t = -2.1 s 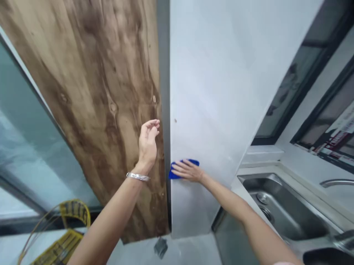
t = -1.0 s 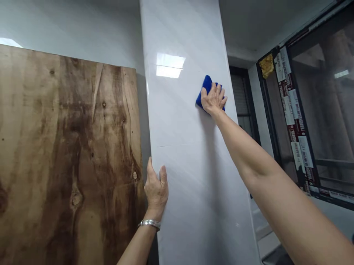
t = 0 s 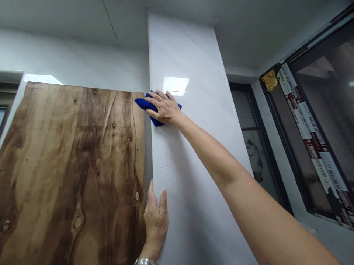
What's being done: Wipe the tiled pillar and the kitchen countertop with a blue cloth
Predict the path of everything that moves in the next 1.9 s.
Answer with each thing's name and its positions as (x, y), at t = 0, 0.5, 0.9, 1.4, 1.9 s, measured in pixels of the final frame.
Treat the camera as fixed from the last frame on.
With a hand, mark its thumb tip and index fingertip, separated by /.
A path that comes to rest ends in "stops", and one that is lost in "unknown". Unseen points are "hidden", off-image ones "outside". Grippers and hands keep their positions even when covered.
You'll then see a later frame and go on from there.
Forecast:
blue cloth: (157, 108) (194, 88) (222, 100) (244, 164) (259, 221)
right hand: (146, 111)/(143, 99) (185, 85)/(188, 78) (218, 97)/(221, 91) (241, 164)/(245, 150) (254, 219)/(261, 202)

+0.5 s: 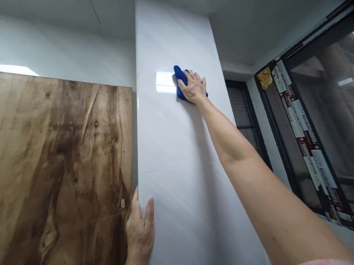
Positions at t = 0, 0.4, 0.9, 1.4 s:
blue cloth: (188, 84) (217, 98) (241, 166) (256, 227)
left hand: (148, 198)/(137, 189) (148, 195)/(135, 187) (151, 191)/(136, 185) (154, 193)/(137, 184)
right hand: (177, 80)/(180, 73) (213, 94)/(217, 87) (237, 166)/(242, 151) (250, 225)/(258, 206)

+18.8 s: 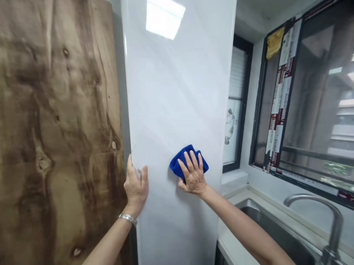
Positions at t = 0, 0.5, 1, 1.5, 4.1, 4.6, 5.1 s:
blue cloth: (188, 163) (210, 93) (176, 42) (128, 68) (215, 74) (224, 92) (224, 61)
right hand: (180, 179)/(177, 161) (200, 94)/(209, 80) (158, 39)/(164, 17) (124, 91)/(106, 67) (206, 88)/(206, 73) (214, 102)/(215, 88) (216, 64)/(217, 50)

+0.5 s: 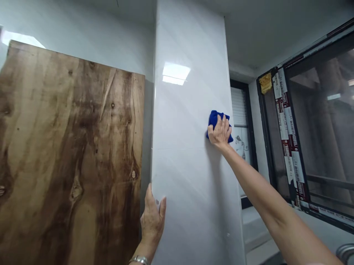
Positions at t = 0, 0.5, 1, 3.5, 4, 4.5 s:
blue cloth: (219, 126) (189, 93) (156, 114) (221, 111) (231, 124) (227, 101)
right hand: (210, 127)/(217, 115) (177, 93)/(181, 80) (152, 129)/(142, 114) (214, 122)/(213, 111) (223, 132)/(222, 121) (220, 104)/(220, 94)

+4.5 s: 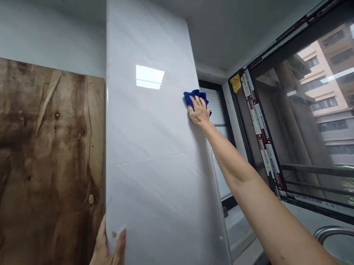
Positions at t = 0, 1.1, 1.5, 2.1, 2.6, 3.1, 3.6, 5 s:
blue cloth: (197, 103) outside hidden hidden hidden hidden hidden hidden
right hand: (190, 106)/(189, 96) outside unknown

